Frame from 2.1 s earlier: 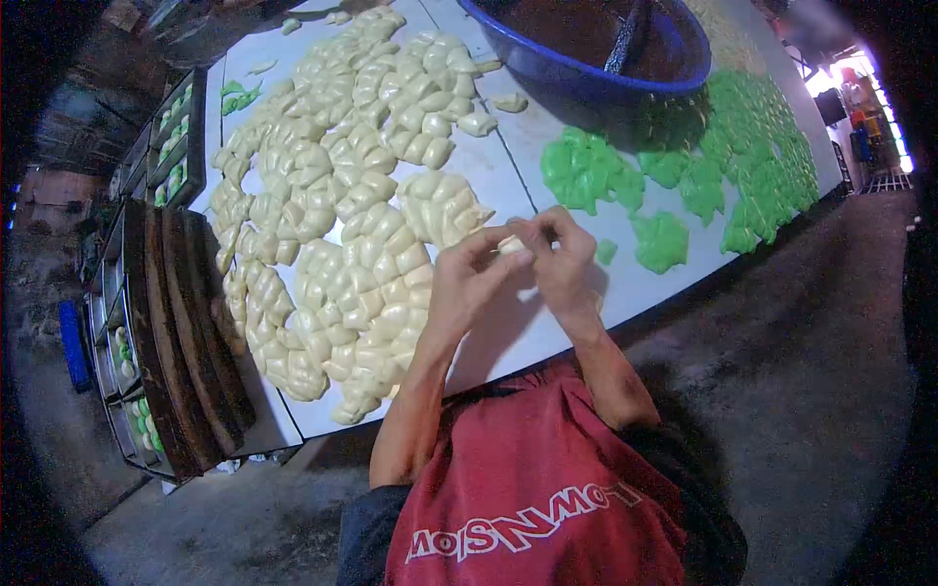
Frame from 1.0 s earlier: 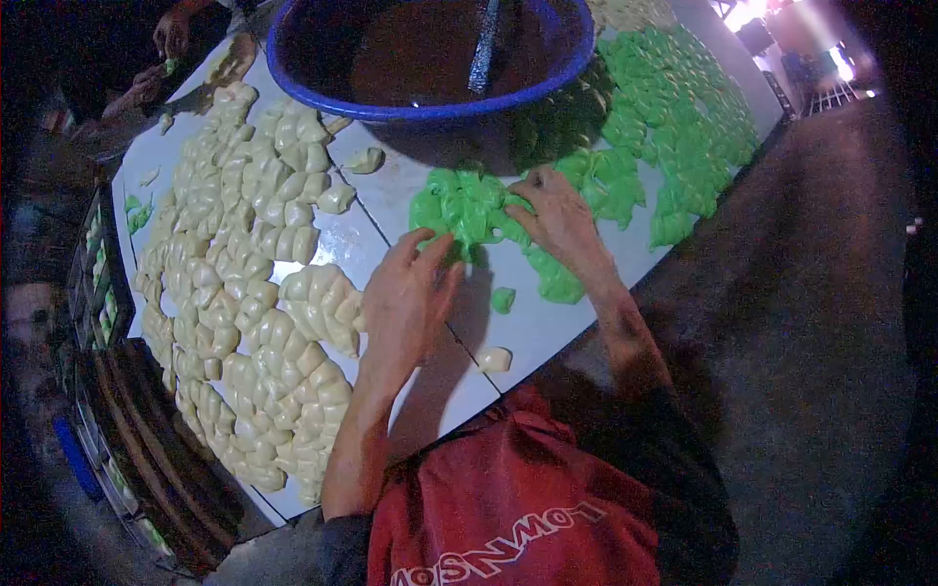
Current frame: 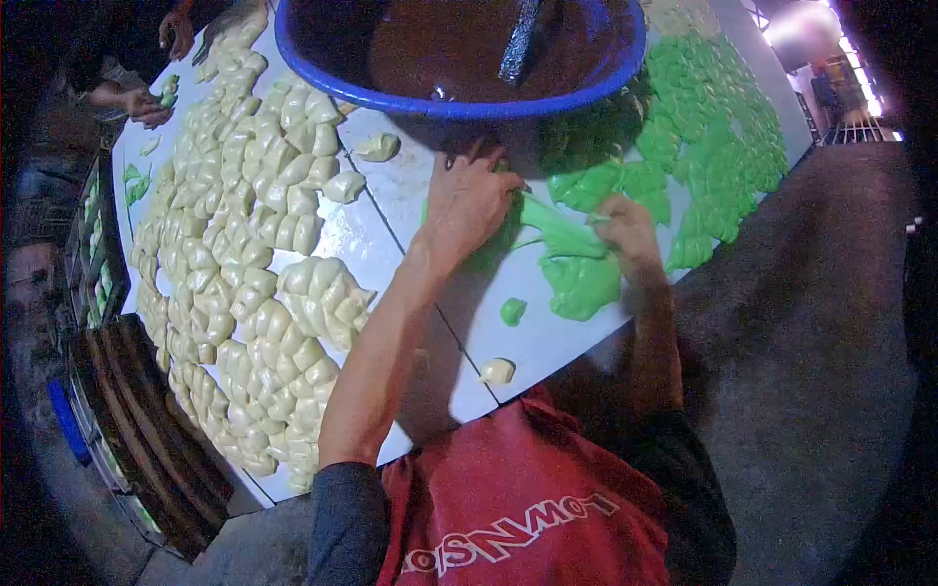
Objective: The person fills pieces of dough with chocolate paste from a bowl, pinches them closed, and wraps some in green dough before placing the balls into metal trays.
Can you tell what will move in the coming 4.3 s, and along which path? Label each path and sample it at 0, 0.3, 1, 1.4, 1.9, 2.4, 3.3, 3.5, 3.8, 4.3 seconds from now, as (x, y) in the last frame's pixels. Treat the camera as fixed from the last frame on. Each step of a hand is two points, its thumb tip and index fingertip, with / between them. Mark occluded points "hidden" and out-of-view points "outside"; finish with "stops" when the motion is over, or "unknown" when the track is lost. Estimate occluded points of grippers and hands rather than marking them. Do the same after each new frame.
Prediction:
green dough piece: hidden hidden hidden hidden hidden (432, 268) (476, 279) (489, 290) (494, 310) (561, 330)
large green dough clump: (572, 233) (564, 235) (633, 278) (748, 255) (748, 102) hidden hidden hidden hidden hidden
left hand: (504, 199)/(517, 183) (510, 194)/(512, 177) (523, 212)/(547, 200) (537, 229)/(545, 174) (525, 282)/(511, 184) (393, 266)/(403, 250) (462, 303)/(449, 243) (469, 310)/(467, 262) (490, 332)/(484, 287) (496, 338)/(489, 302)
right hand: (594, 227)/(594, 221) (563, 226)/(565, 192) (652, 283)/(649, 274) (811, 245)/(805, 177) (818, 61)/outside (450, 255)/(443, 231) (472, 301)/(469, 264) (476, 305)/(474, 278) (488, 316)/(483, 295) (576, 342)/(555, 294)

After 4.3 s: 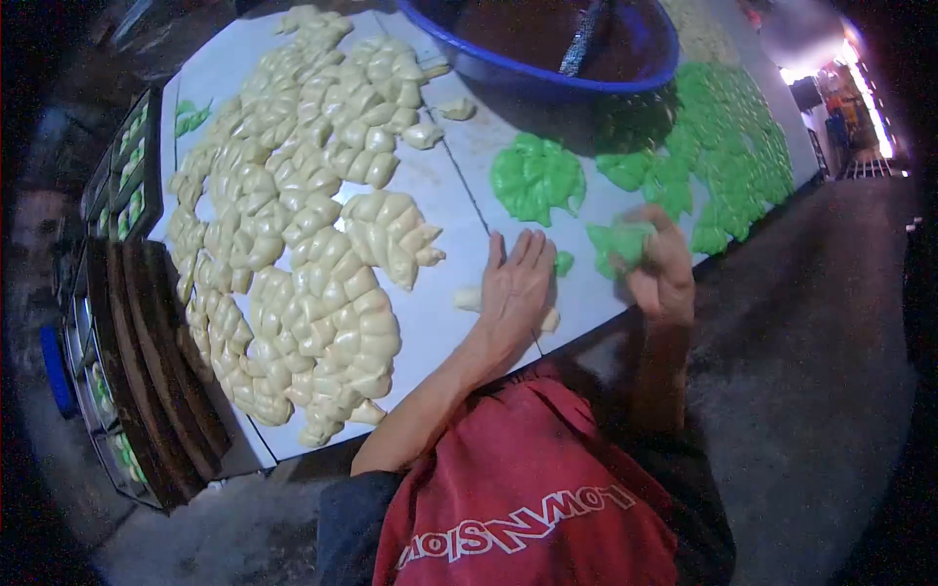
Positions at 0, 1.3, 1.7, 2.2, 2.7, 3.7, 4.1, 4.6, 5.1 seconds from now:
green dough piece: (627, 242) (514, 26) (500, 72) (533, 31) (479, 183) (451, 209) (466, 247) (466, 271) (474, 271)
left hand: (549, 283)/(548, 245) (523, 160)/(508, 135) (488, 165)/(480, 153) (496, 113)/(501, 113) (448, 187)/(453, 185) (448, 213)/(456, 199) (461, 246)/(472, 219) (447, 243)/(456, 242) (467, 273)/(457, 244)
right hand: (640, 249)/(622, 214) (519, 26)/(515, 22) (506, 79)/(498, 80) outside/(513, 4) (480, 210)/(475, 161) (463, 244)/(456, 220) (466, 230)/(487, 219) (478, 284)/(474, 261) (542, 264)/(541, 236)

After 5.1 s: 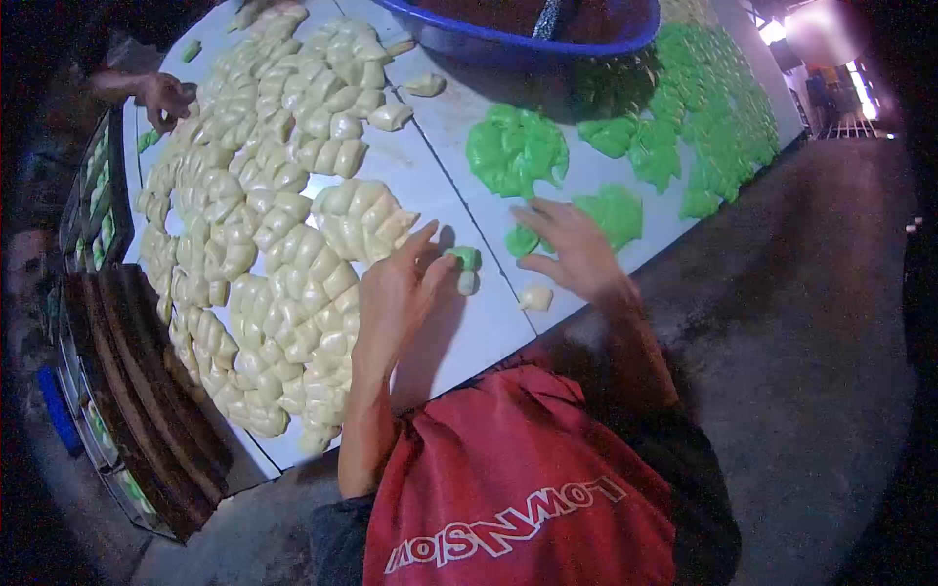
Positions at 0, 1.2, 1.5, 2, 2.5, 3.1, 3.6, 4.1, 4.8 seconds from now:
green dough piece: (522, 240) (564, 220) (607, 254) (578, 196) (575, 168) outside (473, 39) (481, 81) (421, 215)
left hand: (450, 260)/(437, 229) (535, 228)/(545, 187) (520, 221)/(534, 209) (543, 224)/(548, 142) (583, 177)/(539, 83) (491, 142)/(470, 109) (449, 135)/(440, 124) (445, 89)/(480, 83) (389, 184)/(403, 180)
right hand: (529, 243)/(526, 213) (559, 225)/(553, 216) (610, 271)/(599, 258) (589, 196)/(581, 171) (572, 175)/(580, 147) outside (450, 26)/(458, 36) (495, 41)/(483, 36) (421, 217)/(408, 188)

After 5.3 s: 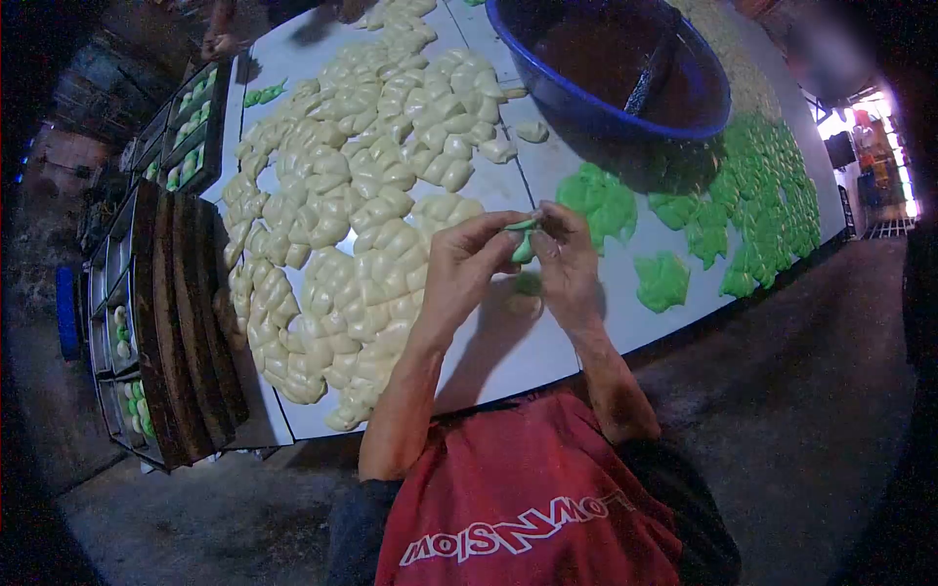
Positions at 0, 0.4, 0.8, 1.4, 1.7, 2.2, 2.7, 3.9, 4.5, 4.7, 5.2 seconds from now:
cream dough piece: (525, 305) (525, 305) (525, 305) (524, 305) (522, 310) (165, 365) (132, 327) hidden hidden hidden hidden
green dough piece: (526, 284) (526, 284) (526, 284) (529, 286) (533, 300) (157, 343) (128, 313) hidden hidden hidden hidden
green dough piece: (522, 240) (519, 272) (508, 337) (516, 321) (510, 326) (161, 398) (132, 347) hidden hidden hidden hidden
cream dough piece: (498, 151) (498, 151) (498, 151) (498, 151) hidden hidden hidden (493, 150) (529, 230) (543, 243) (579, 224)
left hand: (516, 234)/(524, 222) (529, 277)/(530, 265) (489, 329)/(467, 300) (535, 338)/(495, 288) (523, 323)/(505, 299) (167, 396)/(132, 373) (122, 344)/(117, 333) (394, 269)/(380, 229) (528, 213)/(521, 205) (539, 221)/(533, 203) (591, 204)/(572, 156)
right hand: (534, 235)/(541, 220) (528, 253)/(537, 250) (521, 337)/(530, 331) (548, 297)/(524, 274) (530, 315)/(520, 297) (164, 370)/(132, 348) (121, 309)/(116, 303) (502, 159)/(504, 138) (543, 214)/(532, 210) (556, 237)/(552, 208) (567, 231)/(575, 211)

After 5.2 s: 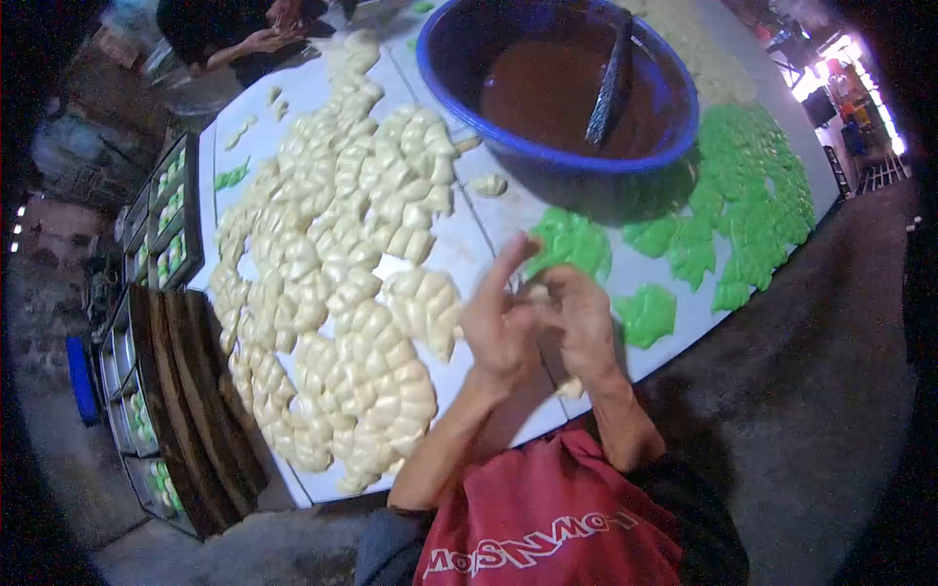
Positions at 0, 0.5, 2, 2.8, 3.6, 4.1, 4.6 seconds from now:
cream dough piece: (536, 294) (543, 96) (495, 281) (504, 348) (509, 357) stops
left hand: (528, 300)/(510, 238) (528, 246)/(526, 234) (493, 289)/(494, 274) (497, 340)/(506, 325) (498, 372)/(498, 353) (603, 328)/(597, 307) (582, 262)/(582, 240)
right hand: (521, 310)/(528, 286) (536, 92)/(536, 88) (511, 298)/(507, 281) (501, 341)/(520, 332) (522, 370)/(519, 357) (688, 306)/(690, 295) (619, 262)/(621, 239)

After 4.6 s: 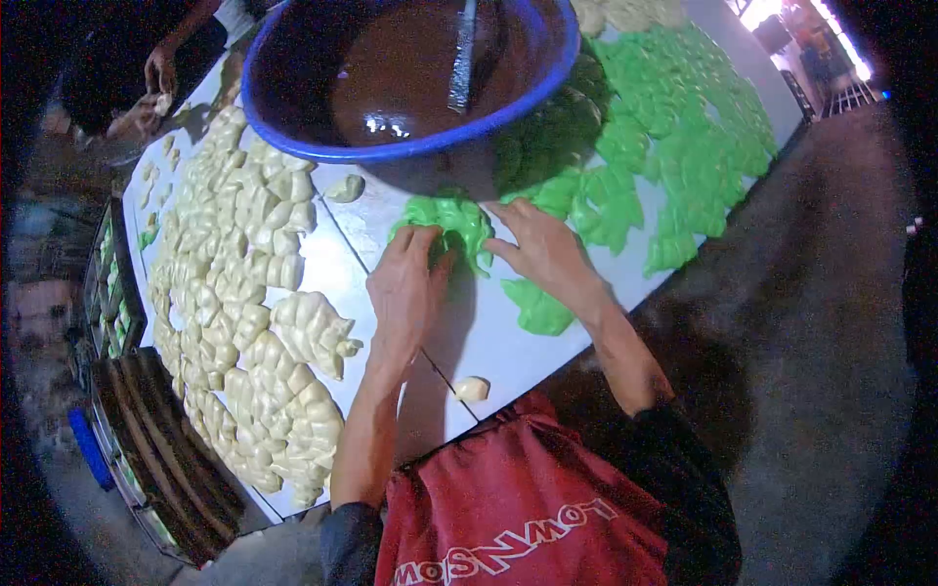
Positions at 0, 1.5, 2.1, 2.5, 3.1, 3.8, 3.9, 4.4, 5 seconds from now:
green dough piece: hidden (478, 189) (484, 209) (494, 204) (481, 211) (534, 180) (501, 204) (440, 248) (338, 106)
left hand: (443, 256)/(437, 232) (414, 217)/(408, 210) (486, 239)/(460, 187) (484, 222)/(476, 207) (474, 227)/(448, 197) (488, 262)/(460, 193) (489, 281)/(452, 192) (422, 272)/(389, 217) (404, 273)/(397, 237)
right hand: (495, 245)/(496, 217) (468, 208)/(471, 193) (503, 214)/(492, 196) (489, 225)/(481, 198) (474, 224)/(477, 213) (574, 192)/(536, 144) (524, 207)/(498, 173) (445, 254)/(451, 228) (332, 86)/(341, 91)

